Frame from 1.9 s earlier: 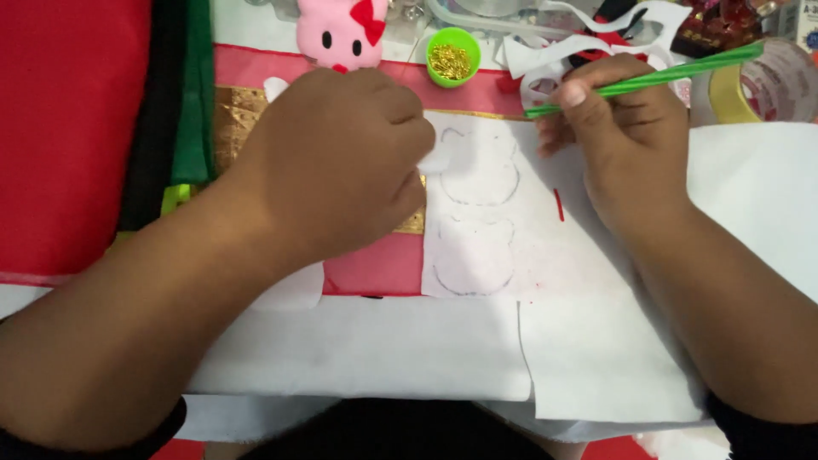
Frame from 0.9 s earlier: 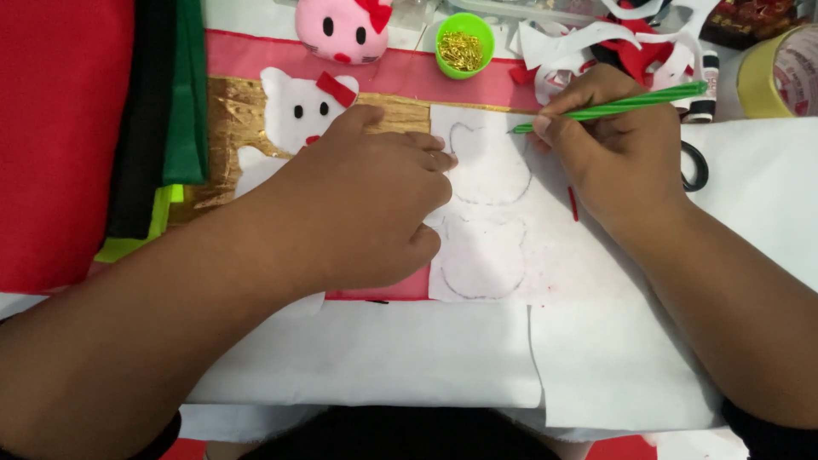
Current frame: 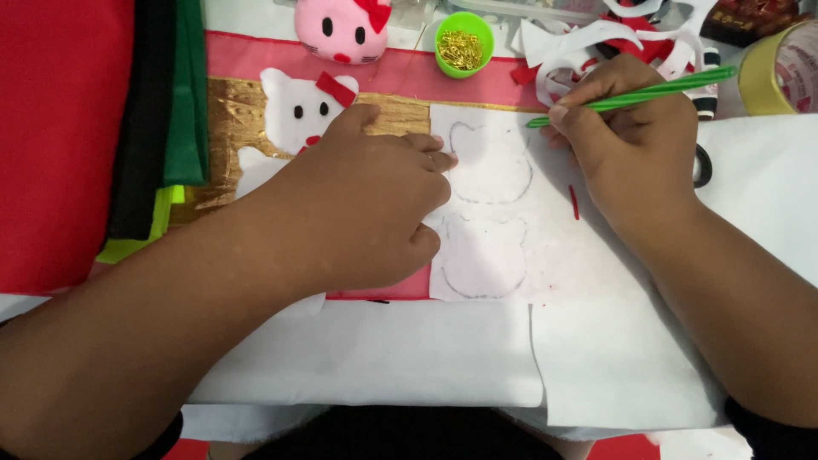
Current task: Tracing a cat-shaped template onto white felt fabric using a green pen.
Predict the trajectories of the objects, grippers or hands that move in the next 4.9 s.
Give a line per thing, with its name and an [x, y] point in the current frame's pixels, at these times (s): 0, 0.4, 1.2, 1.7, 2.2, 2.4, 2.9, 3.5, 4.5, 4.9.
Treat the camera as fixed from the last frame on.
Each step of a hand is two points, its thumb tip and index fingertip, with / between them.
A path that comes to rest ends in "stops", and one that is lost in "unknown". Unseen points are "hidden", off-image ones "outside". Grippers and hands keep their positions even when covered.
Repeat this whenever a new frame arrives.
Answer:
green striped pen: [633, 97] [621, 98] [619, 100] [611, 105] [616, 102] [614, 103] [616, 103] [612, 100] [580, 115] [573, 116]
left hand: [416, 228]/[408, 217] [414, 227]/[406, 218] [416, 229]/[405, 219] [413, 227]/[405, 216] [415, 227]/[406, 214] [412, 221]/[396, 225] [411, 218]/[396, 225] [409, 222]/[389, 232] [413, 226]/[405, 218] [414, 224]/[401, 222]
right hand: [560, 103]/[558, 112] [564, 106]/[559, 117] [561, 108]/[558, 119] [553, 111]/[550, 119] [563, 109]/[559, 118] [563, 114]/[557, 118] [567, 120]/[560, 127] [560, 110]/[554, 122] [515, 122]/[525, 118] [514, 125]/[517, 123]

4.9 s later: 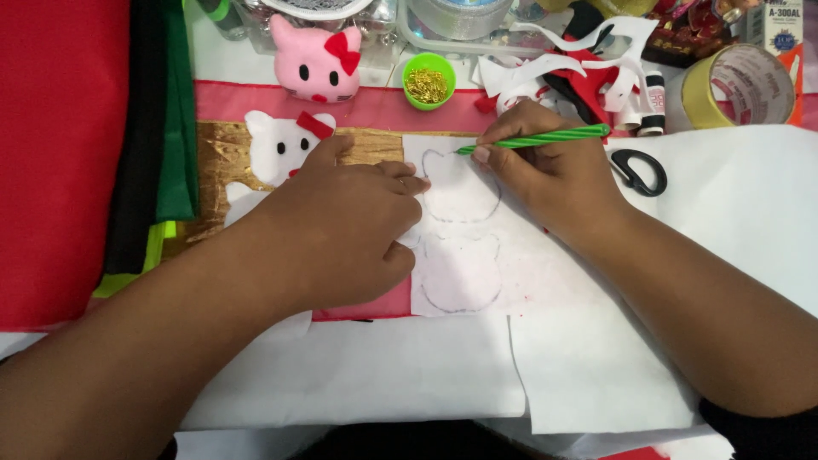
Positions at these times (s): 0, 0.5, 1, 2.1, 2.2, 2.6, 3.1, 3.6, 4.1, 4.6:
green striped pen: [533, 139] [538, 141] [550, 138] [541, 144] [541, 146] [537, 146] [541, 145] [551, 142] stops
right hand: [480, 149]/[483, 148] [485, 148]/[487, 146] [500, 145]/[499, 147] [495, 151]/[486, 144] [498, 152]/[484, 148] [501, 157]/[481, 150] [504, 154]/[486, 148] [514, 157]/[491, 150] [507, 150]/[490, 148] [513, 151]/[494, 144]

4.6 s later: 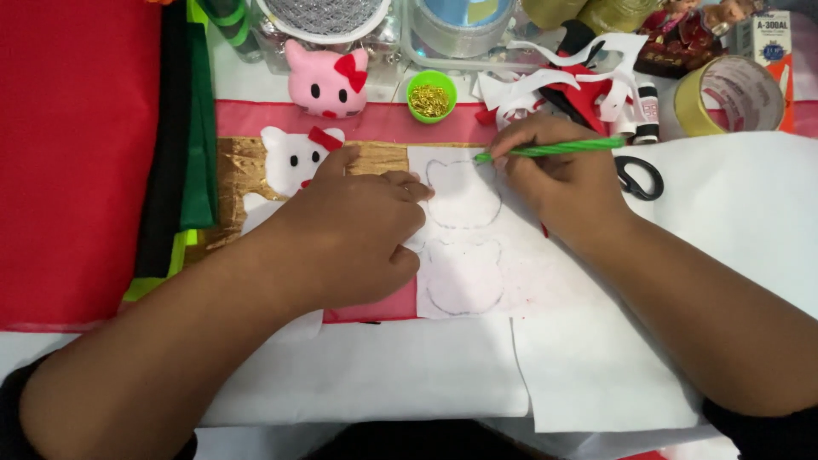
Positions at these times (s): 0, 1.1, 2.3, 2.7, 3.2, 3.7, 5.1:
green striped pen: [550, 149] [550, 147] [608, 98] [507, 249] [499, 271] [503, 266] [504, 274]
left hand: [399, 250]/[390, 251] [402, 251]/[388, 252] [382, 229]/[373, 218] [429, 289]/[453, 225] stops
right hand: [512, 160]/[494, 154] [497, 154]/[493, 140] [536, 110]/[547, 126] [457, 266]/[452, 273] [462, 278]/[451, 288] [466, 267]/[456, 282] [462, 273]/[454, 285]

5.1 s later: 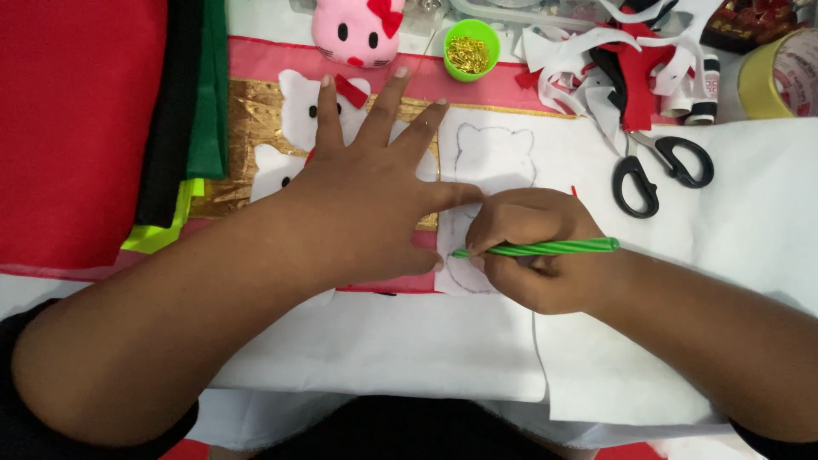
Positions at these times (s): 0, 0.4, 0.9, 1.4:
right hand: [489, 246]/[480, 257] [493, 241]/[482, 253] [490, 236]/[488, 246] [485, 230]/[478, 237]

